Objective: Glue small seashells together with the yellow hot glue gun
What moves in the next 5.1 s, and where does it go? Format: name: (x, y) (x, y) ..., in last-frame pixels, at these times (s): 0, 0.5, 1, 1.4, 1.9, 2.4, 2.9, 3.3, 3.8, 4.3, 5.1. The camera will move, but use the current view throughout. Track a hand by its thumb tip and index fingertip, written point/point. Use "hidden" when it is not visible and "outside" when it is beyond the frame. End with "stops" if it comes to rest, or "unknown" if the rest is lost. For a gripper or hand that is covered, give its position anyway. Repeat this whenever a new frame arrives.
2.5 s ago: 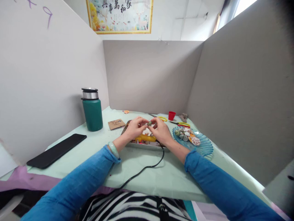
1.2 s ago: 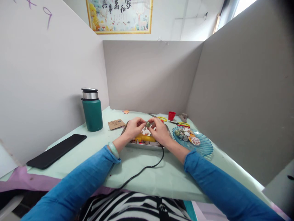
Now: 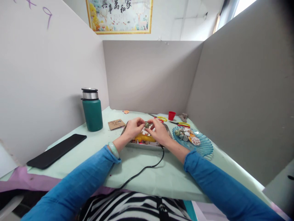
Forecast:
greenish glued shell cluster: (147, 125) (147, 124) (147, 124) (147, 123) (148, 123) (148, 123) (159, 120) (184, 131) (187, 138) (186, 138) (190, 141)
left hand: (144, 125)/(145, 124) (143, 125)/(144, 124) (144, 124)/(144, 124) (144, 124)/(144, 124) (145, 125)/(145, 124) (146, 126)/(145, 124) (145, 125)/(145, 123) (145, 124)/(145, 122) (146, 125)/(146, 123) (145, 124)/(144, 122) (140, 120)/(138, 122)
right hand: (147, 128)/(147, 124) (147, 128)/(148, 123) (148, 126)/(148, 123) (148, 126)/(147, 122) (150, 127)/(149, 122) (149, 126)/(149, 122) (159, 123)/(159, 119) (187, 133)/(186, 130) (191, 140)/(190, 138) (189, 141)/(189, 137) (146, 136)/(147, 134)

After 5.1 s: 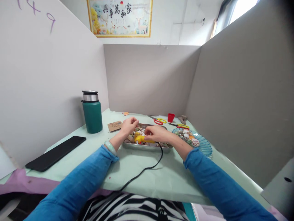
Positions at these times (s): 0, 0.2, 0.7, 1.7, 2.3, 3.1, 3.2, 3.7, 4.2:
yellow hot glue gun: (142, 139) (142, 139) (155, 121) (155, 123) (155, 123) (157, 122) (157, 122) stops
left hand: (139, 122)/(138, 124) (136, 121)/(137, 125) (134, 130)/(134, 130) (144, 134)/(144, 133) (149, 135)/(148, 134) (149, 132)/(147, 135) (149, 132)/(147, 134) (148, 133)/(147, 132) (143, 127)/(142, 125)
right hand: (145, 138)/(146, 136) (148, 145)/(147, 138) (151, 129)/(152, 127) (150, 131)/(151, 129) (149, 131)/(150, 128) (150, 129)/(151, 127) (150, 129)/(151, 127) (150, 128)/(150, 127) (154, 127)/(155, 132)

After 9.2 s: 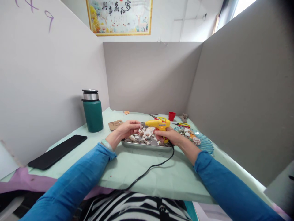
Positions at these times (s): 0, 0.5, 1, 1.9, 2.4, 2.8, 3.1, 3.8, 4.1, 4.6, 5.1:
yellow hot glue gun: (160, 125) (159, 125) (162, 124) (158, 125) (152, 128) (152, 128) (152, 128) (152, 128) (152, 131) (152, 131) (154, 134)
right hand: (155, 132)/(155, 134) (155, 133)/(156, 135) (155, 132)/(156, 134) (150, 133)/(152, 130) (155, 135)/(151, 132) (155, 135)/(152, 130) (156, 135)/(152, 131) (155, 135)/(151, 131) (155, 135)/(150, 131) (155, 135)/(150, 131) (155, 142)/(157, 136)

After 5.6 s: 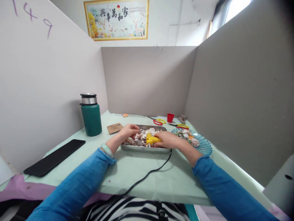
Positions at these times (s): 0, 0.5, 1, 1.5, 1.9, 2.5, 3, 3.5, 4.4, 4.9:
small white seashell: (140, 130) (139, 130) (135, 125) (138, 122) (138, 123) (138, 123) (139, 124) (139, 124) stops
tiny seashell: hidden hidden hidden (140, 122) (139, 124) (140, 124) (140, 124) (140, 124) (143, 129) hidden
left hand: (141, 132)/(140, 131) (140, 133)/(139, 132) (138, 127)/(135, 126) (138, 122)/(135, 121) (138, 123)/(137, 123) (137, 123)/(138, 124) (137, 124)/(138, 124) (138, 124)/(139, 124) (141, 127)/(137, 125) (140, 126)/(137, 125)
right hand: (154, 146)/(155, 140) (152, 137)/(152, 135) (139, 136)/(138, 137) (140, 123)/(140, 124) (140, 126)/(140, 126) (139, 125)/(140, 126) (139, 125)/(140, 126) (139, 125)/(140, 126) (145, 130)/(144, 132) (154, 145)/(153, 136)

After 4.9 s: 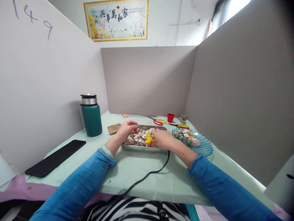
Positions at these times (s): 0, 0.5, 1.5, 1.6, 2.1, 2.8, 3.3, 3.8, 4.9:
yellow hot glue gun: (150, 139) (154, 121) (147, 129) (147, 129) (150, 135) (147, 129) (146, 131) stops
right hand: (155, 145)/(153, 136) (153, 129)/(153, 129) (150, 136)/(149, 131) (151, 136)/(149, 131) (151, 141)/(153, 135) (150, 136)/(149, 131) (151, 138)/(149, 131) stops

